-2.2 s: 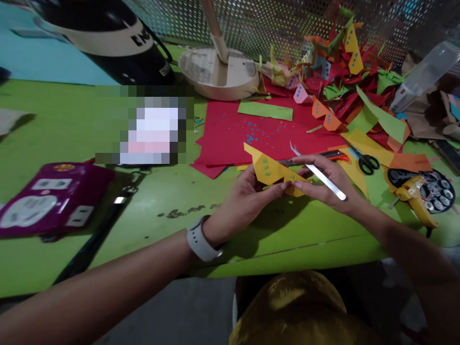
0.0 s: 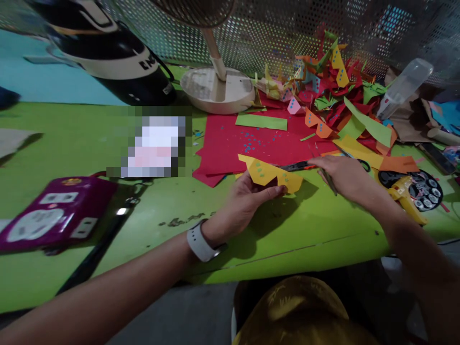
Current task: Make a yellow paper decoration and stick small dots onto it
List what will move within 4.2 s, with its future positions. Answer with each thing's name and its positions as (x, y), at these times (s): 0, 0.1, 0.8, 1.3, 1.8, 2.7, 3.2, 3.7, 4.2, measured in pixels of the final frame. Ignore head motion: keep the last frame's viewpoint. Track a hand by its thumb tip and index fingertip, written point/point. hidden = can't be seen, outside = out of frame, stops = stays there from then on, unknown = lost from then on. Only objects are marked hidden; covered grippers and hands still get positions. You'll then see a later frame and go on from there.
yellow folded paper decoration: (270, 174) (270, 175) (271, 175) (274, 181) (278, 180) (283, 178) stops
black-handled scissors: (354, 160) (354, 160) (354, 160) (354, 160) (353, 162) (358, 155) (329, 132) (340, 130) (321, 144)
thin green paper strip: (308, 138) (308, 138) (308, 138) (308, 138) (308, 138) (309, 137) (309, 138) (310, 145) (311, 155)
left hand: (286, 188)/(276, 177) (286, 187)/(276, 177) (288, 189)/(278, 180) (292, 194)/(288, 185) (265, 178)/(258, 155) (297, 140)/(298, 144) (296, 141)/(295, 146) (297, 138)/(299, 140) (302, 155)/(303, 158)
right hand: (321, 170)/(307, 165) (324, 175)/(308, 171) (351, 187)/(340, 179) (370, 183)/(358, 180) (359, 167)/(358, 166) (358, 163)/(361, 159) (323, 137)/(332, 134) (332, 130)/(337, 132) (317, 159)/(327, 142)

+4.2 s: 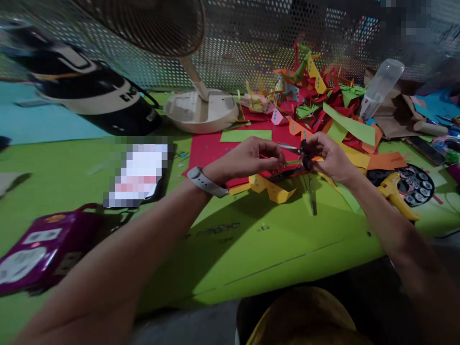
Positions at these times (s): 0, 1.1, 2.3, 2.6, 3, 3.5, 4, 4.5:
black-handled scissors: (300, 151) (308, 145) (301, 156) (300, 161) stops
thin green paper strip: (291, 163) (292, 151) (273, 142) (269, 139) (266, 138) (266, 141) stops
left hand: (283, 164)/(285, 167) (279, 143)/(280, 146) (278, 147)/(275, 149) (273, 145)/(273, 148) (272, 146)/(270, 149) stops
right hand: (299, 166)/(308, 148) (300, 155)/(312, 142) (293, 167)/(307, 163) (293, 171)/(307, 168) (294, 172)/(307, 166) (295, 176)/(306, 169) stops

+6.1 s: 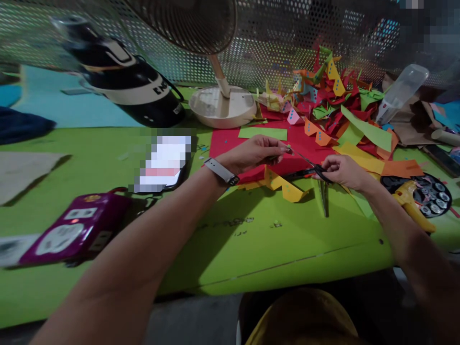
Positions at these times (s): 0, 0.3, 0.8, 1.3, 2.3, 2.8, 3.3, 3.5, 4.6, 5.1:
yellow folded paper decoration: (283, 185) (283, 185) (283, 185) (283, 185) (292, 197) (304, 163) (289, 189) (291, 190) (288, 186) (282, 179)
black-handled scissors: (315, 167) (314, 167) (320, 159) (337, 150) hidden hidden (339, 160) stops
thin green paper strip: (289, 149) (287, 151) (270, 142) hidden hidden hidden (243, 157) stops
yellow hot glue gun: (408, 196) (408, 196) (408, 196) (408, 196) (408, 196) (408, 196) (408, 196) (408, 196) (407, 192) (359, 165)
left hand: (290, 154)/(286, 155) (290, 157)/(287, 158) (271, 143)/(270, 149) (272, 156)/(273, 156) (286, 196)/(284, 198) (292, 171)/(284, 185) (302, 196)/(298, 194) (302, 195)/(300, 196) (300, 190)/(299, 188) (295, 184)/(294, 184)
right hand: (312, 179)/(323, 174) (312, 179)/(323, 175) (323, 168)/(327, 167) (341, 156)/(341, 151) (328, 166)/(325, 162) (323, 173)/(326, 173) (311, 193)/(314, 196) (317, 191)/(313, 192) (403, 204)/(417, 193) (356, 176)/(345, 178)

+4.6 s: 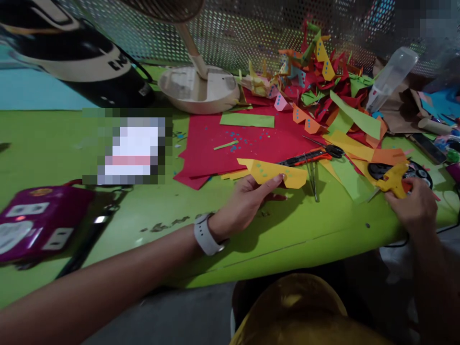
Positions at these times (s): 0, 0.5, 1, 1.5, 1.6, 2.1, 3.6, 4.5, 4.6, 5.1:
yellow folded paper decoration: (275, 173) (269, 167) (261, 165) stops
yellow hot glue gun: (394, 179) (346, 150) (326, 173) (322, 178) (322, 179) (321, 177) (318, 180) (390, 182) stops
left hand: (286, 177)/(286, 176) (281, 171)/(281, 172) (276, 165)/(276, 167) (277, 167)/(276, 168) (277, 167)/(276, 168) (277, 167)/(277, 169) (277, 169)/(278, 171) (277, 168)/(274, 167) stops
right hand: (389, 190)/(402, 180) (344, 161)/(333, 164) (319, 191)/(322, 190) (313, 196)/(322, 195) (312, 196)/(321, 195) (312, 196)/(321, 193) (311, 196)/(326, 195) (387, 192)/(395, 186) (391, 192)/(398, 187) (324, 184)/(338, 184)

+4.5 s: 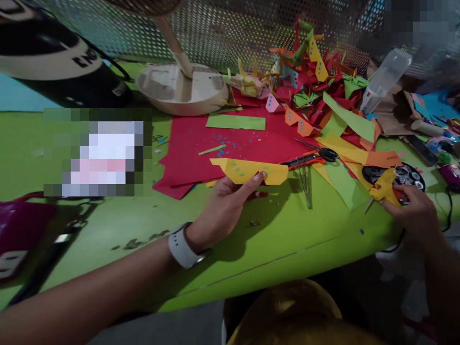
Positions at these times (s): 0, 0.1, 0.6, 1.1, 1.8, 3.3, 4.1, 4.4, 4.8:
metal tweezers: (307, 186) (307, 186) (307, 186) (310, 153) (285, 122) (285, 125) (309, 164) stops
left hand: (267, 176)/(264, 174) (267, 175)/(263, 173) (267, 176)/(266, 174) (269, 178)/(271, 178) (270, 178)/(271, 181) (269, 179)/(272, 179) (266, 177)/(267, 175) stops
right hand: (382, 196)/(389, 189) (386, 196)/(393, 190) (318, 190)/(333, 189) (311, 151)/(316, 154) (276, 123)/(281, 134) (276, 116)/(278, 126) (309, 158)/(305, 161) (305, 161)/(303, 162) (306, 162)/(303, 164)

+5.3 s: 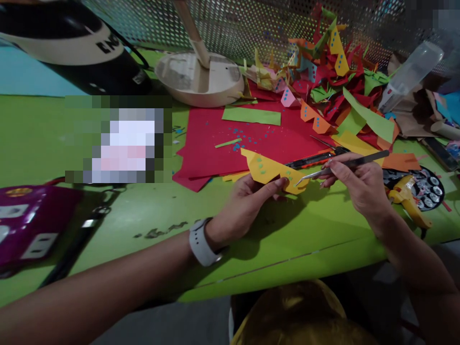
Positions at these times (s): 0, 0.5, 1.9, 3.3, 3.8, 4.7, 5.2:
yellow folded paper decoration: (275, 172) (278, 175) (285, 180) (282, 176) (282, 176) (278, 174) (282, 175)
metal tweezers: (343, 167) (341, 169) (342, 171) (340, 168) (339, 168) (323, 175) (318, 173)
left hand: (289, 181)/(287, 179) (291, 188)/(288, 189) (299, 200)/(295, 194) (298, 198)/(285, 195) (298, 198)/(286, 195) (302, 196)/(293, 190) (297, 184)/(295, 186)
right hand: (330, 163)/(325, 166) (325, 168)/(324, 171) (320, 177)/(321, 179) (321, 167)/(322, 174) (324, 165)/(324, 172) (298, 179)/(299, 166) (303, 175)/(294, 172)

